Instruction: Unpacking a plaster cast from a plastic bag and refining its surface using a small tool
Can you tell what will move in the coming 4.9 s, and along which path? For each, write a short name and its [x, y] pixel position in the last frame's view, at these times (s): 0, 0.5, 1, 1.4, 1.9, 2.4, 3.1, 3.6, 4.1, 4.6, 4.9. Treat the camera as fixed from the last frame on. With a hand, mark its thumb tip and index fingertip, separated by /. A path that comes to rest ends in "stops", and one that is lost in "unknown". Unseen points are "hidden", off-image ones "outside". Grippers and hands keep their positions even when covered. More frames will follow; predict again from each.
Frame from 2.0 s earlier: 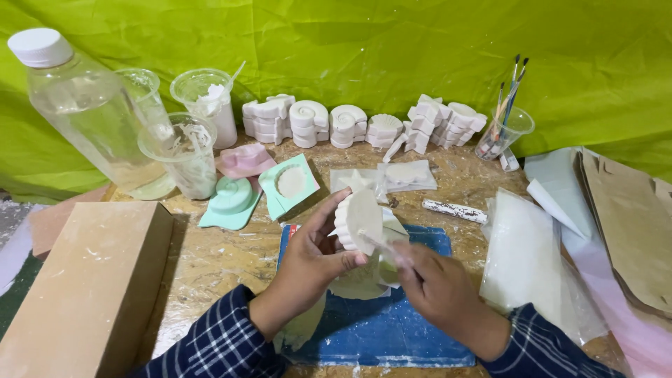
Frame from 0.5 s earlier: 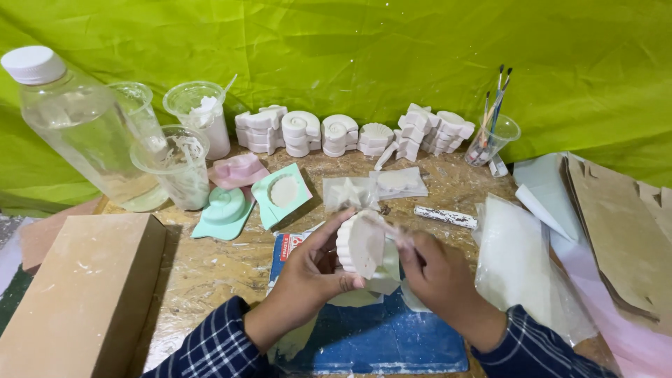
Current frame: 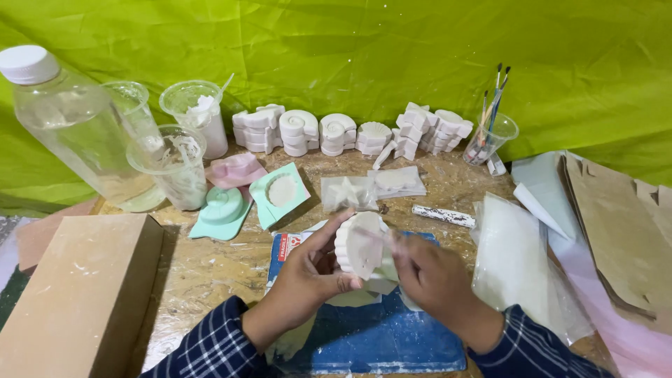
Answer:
white shell-shaped plaster cast: [359, 245] [360, 244] [356, 238] [346, 230] [345, 231] [350, 235] [349, 234] [340, 221] [346, 242] stops
small plaster-coated scraping tool: [380, 237] [375, 247] [374, 256] [377, 252] [377, 247] [387, 232] [382, 238] [413, 222] [386, 230] [375, 248] [375, 247]
left hand: [364, 284]/[354, 210] [360, 283]/[354, 211] [357, 278]/[345, 205] [356, 269]/[334, 199] [355, 270]/[333, 200] [357, 276]/[340, 201] [354, 273]/[336, 199] [335, 252]/[332, 195] [365, 277]/[349, 214] [362, 270]/[349, 212] [363, 269]/[347, 211]
right hand: [398, 253]/[397, 248] [395, 260]/[396, 258] [394, 271]/[388, 256] [393, 273]/[388, 255] [395, 269]/[389, 248] [403, 253]/[398, 233] [399, 254]/[393, 235] [415, 243]/[413, 240] [398, 245]/[393, 220] [392, 266]/[382, 245] [391, 264]/[384, 245]

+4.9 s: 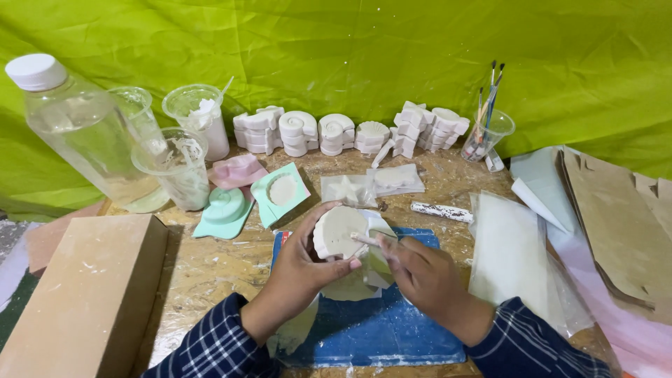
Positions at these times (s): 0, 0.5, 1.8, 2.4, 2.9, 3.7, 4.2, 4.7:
white shell-shaped plaster cast: [340, 233] [339, 233] [347, 246] [349, 249] [349, 248] [349, 249] [349, 250] [354, 253]
small plaster-coated scraping tool: [374, 243] [364, 247] [373, 251] [365, 254] [364, 268] [364, 271] [365, 275] [379, 246]
left hand: [360, 262]/[345, 207] [361, 260]/[335, 206] [369, 280]/[347, 219] [368, 282]/[350, 221] [368, 283]/[349, 220] [369, 285]/[351, 220] [370, 288]/[351, 219] [374, 290]/[357, 222]
right hand: [389, 258]/[382, 241] [380, 268]/[371, 248] [387, 269]/[380, 254] [384, 271]/[375, 253] [383, 280]/[375, 263] [384, 279]/[374, 265] [381, 281]/[372, 269] [388, 265]/[385, 259]

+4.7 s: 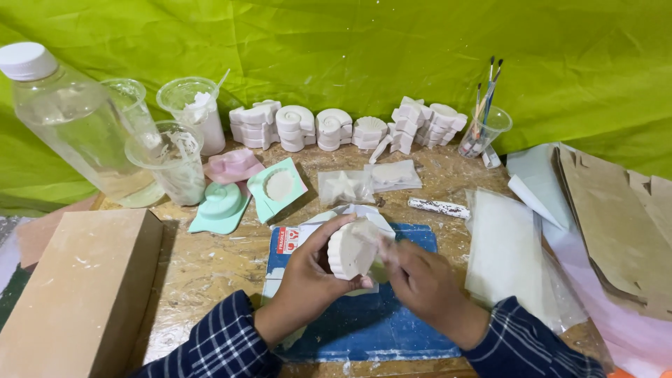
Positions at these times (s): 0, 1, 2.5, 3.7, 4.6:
right hand: [386, 261]/[384, 255] [374, 271]/[372, 248] [390, 264]/[382, 246] [381, 270]/[380, 256] [391, 253]/[387, 241]

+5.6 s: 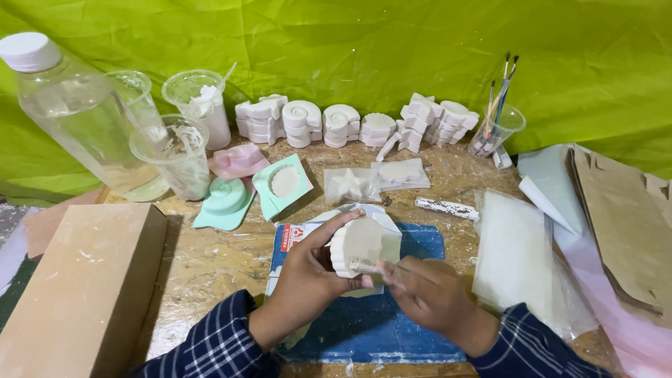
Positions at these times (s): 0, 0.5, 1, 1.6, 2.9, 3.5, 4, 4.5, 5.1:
white shell-shaped plaster cast: [356, 247] [354, 244] [353, 241] [330, 227] [331, 249] [340, 261] [340, 270] stops
small plaster-coated scraping tool: [375, 270] [372, 266] [392, 223] [362, 256] [353, 280] [361, 267] [360, 281] [364, 272] [358, 278]
left hand: [375, 287]/[360, 215] [373, 282]/[357, 211] [368, 277]/[353, 208] [309, 215]/[342, 212] [296, 227]/[327, 225] [324, 222]/[354, 259] [332, 224]/[351, 262] [333, 228]/[348, 273] [336, 225]/[345, 273]
right hand: [387, 280]/[381, 268] [387, 279]/[378, 265] [404, 241]/[399, 217] [377, 270]/[369, 250] [373, 292]/[363, 274] [375, 278]/[377, 271] [378, 292]/[370, 277] [382, 284]/[374, 268] [376, 291]/[367, 273]

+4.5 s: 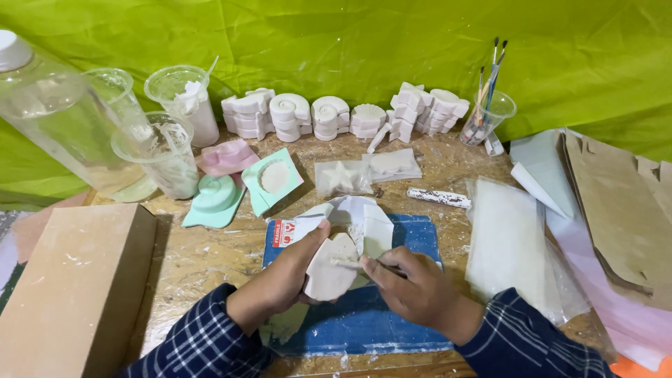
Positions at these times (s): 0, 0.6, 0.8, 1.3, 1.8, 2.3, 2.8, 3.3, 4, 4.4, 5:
white shell-shaped plaster cast: [332, 267] [332, 266] [334, 266] [336, 264] [339, 269] [338, 265] [335, 258] [331, 254] [329, 252] [328, 252] [331, 259]
small plaster-coated scraping tool: [356, 265] [351, 271] [358, 251] [367, 241] [363, 244] [354, 260] [348, 276] [347, 282] [364, 250] [348, 283] [355, 269]
left hand: [323, 222]/[340, 267] [325, 219]/[337, 266] [322, 220]/[346, 261] [321, 218]/[358, 248] [326, 223]/[341, 271] [323, 221]/[356, 261] [317, 217]/[335, 256] [312, 214]/[340, 251] [307, 214]/[340, 257] [305, 213]/[336, 254] [310, 218]/[348, 245]
right hand: [375, 276]/[366, 261] [369, 283]/[358, 266] [375, 271]/[364, 250] [377, 261]/[373, 240] [374, 262]/[372, 246] [366, 279]/[360, 260] [364, 288]/[355, 272] [364, 291]/[354, 278] [375, 265]/[371, 249] [365, 289]/[356, 275] [368, 277]/[362, 260]

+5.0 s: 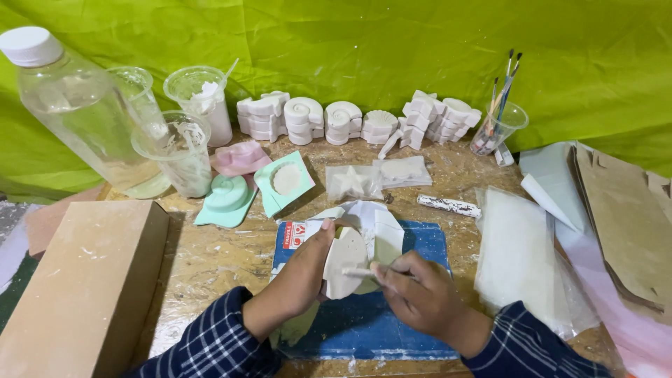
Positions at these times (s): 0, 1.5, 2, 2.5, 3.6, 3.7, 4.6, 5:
white shell-shaped plaster cast: [344, 262] [353, 273] [354, 271] [348, 266] [344, 258] [342, 256] [344, 258] [349, 267]
small plaster-coated scraping tool: [368, 273] [379, 254] [380, 248] [376, 256] [375, 256] [366, 275] [358, 289] [380, 251]
left hand: [326, 221]/[361, 249] [337, 229]/[372, 265] [338, 229]/[362, 265] [331, 226]/[368, 244] [323, 221]/[357, 259] [320, 218]/[350, 265] [322, 224]/[351, 259] [327, 228]/[367, 241]
right hand: [379, 282]/[375, 265] [385, 269]/[387, 261] [389, 263]/[388, 249] [388, 271]/[387, 258] [385, 268]/[390, 264] [378, 288]/[373, 273] [374, 296]/[366, 281] [392, 265]/[388, 246]

